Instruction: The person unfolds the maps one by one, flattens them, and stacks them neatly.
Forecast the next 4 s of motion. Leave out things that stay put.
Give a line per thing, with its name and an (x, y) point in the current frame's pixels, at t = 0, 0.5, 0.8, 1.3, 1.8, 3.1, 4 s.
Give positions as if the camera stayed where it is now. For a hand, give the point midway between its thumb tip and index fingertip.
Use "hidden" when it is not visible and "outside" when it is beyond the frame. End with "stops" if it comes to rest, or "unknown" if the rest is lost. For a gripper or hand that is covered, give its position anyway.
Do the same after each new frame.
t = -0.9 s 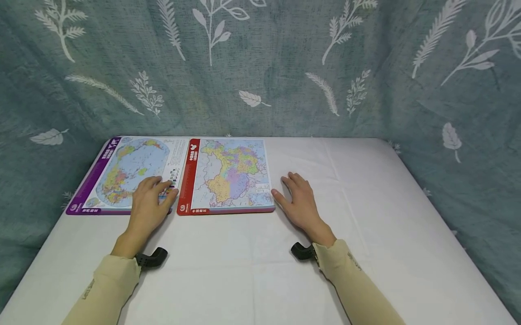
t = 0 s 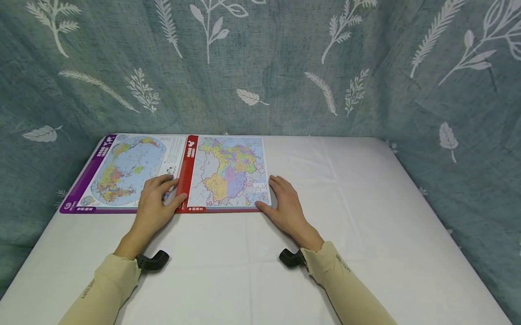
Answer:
red-bordered folding China map: (225, 173) (224, 172) (224, 172) (229, 169) (237, 165) (251, 161) (264, 163)
right hand: (269, 190) (269, 189) (270, 189) (275, 188) (286, 186) (311, 186) (327, 186)

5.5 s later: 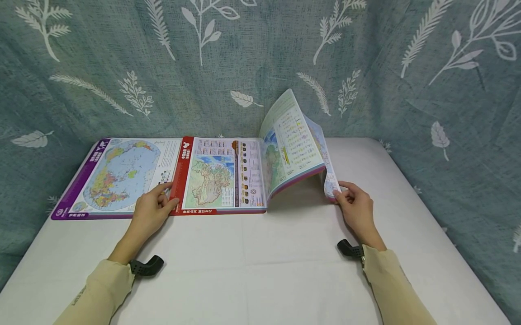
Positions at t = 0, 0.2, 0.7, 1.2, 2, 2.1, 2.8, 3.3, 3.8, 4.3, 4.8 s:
red-bordered folding China map: (273, 164) (273, 165) (277, 164) (280, 164) (287, 163) (288, 164) (294, 166) (298, 168) (299, 173) stops
right hand: (339, 186) (340, 186) (347, 187) (357, 186) (374, 187) (376, 188) (395, 188) (399, 187) (410, 194) (412, 195) (397, 187)

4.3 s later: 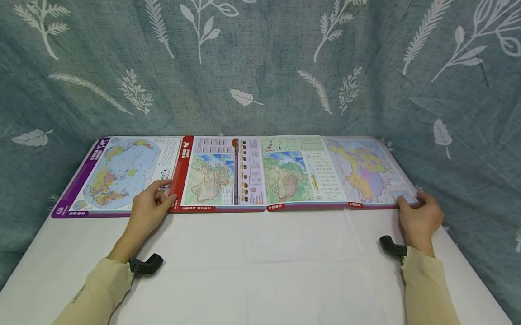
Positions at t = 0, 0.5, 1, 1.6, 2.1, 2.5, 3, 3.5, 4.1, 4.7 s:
left hand: (184, 188) (176, 185) (170, 182) (158, 181) (145, 179) (140, 179) (121, 178) (102, 180) (73, 192) (74, 196)
right hand: (413, 194) (398, 186) (370, 181) (339, 177) (305, 175) (279, 174) (241, 178) (211, 184) (187, 191) (173, 197)

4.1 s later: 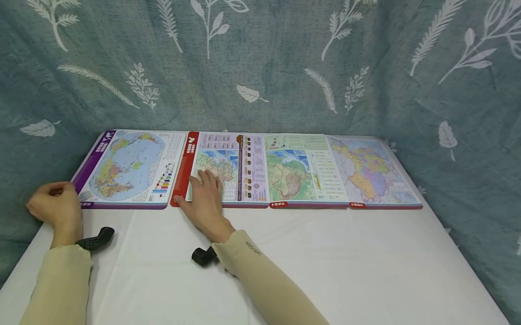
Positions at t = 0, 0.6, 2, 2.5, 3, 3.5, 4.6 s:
purple-bordered folding world map: (126, 168) (127, 168) (128, 168) (140, 168) (153, 168) (165, 168) (197, 169)
left hand: (79, 183) (80, 188) (85, 189) (93, 185) (105, 183) (121, 181) (160, 185)
right hand: (192, 186) (177, 191) (175, 188) (186, 187) (196, 189) (208, 190) (240, 188)

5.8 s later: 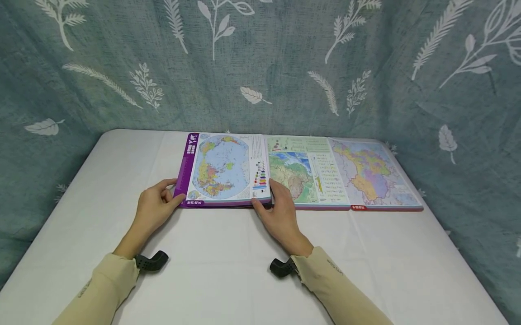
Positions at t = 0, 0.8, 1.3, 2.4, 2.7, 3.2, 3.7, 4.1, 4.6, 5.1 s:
purple-bordered folding world map: (225, 169) (225, 168) (236, 160) (254, 157) (260, 158) (270, 159) (277, 159) (282, 159) (287, 159) (292, 160)
right hand: (266, 188) (273, 186) (285, 185) (311, 185) (316, 185) (329, 185) (341, 187) (349, 188) (359, 190) (370, 190)

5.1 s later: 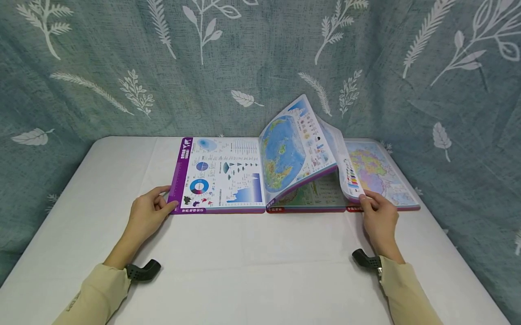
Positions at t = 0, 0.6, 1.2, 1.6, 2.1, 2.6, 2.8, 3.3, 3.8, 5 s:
purple-bordered folding world map: (285, 162) (290, 163) (293, 164) (296, 165) (299, 169) stops
right hand: (365, 190) (379, 192) (394, 193) (399, 194) (408, 195) (414, 197) (414, 198) (414, 199) (416, 202) (402, 202)

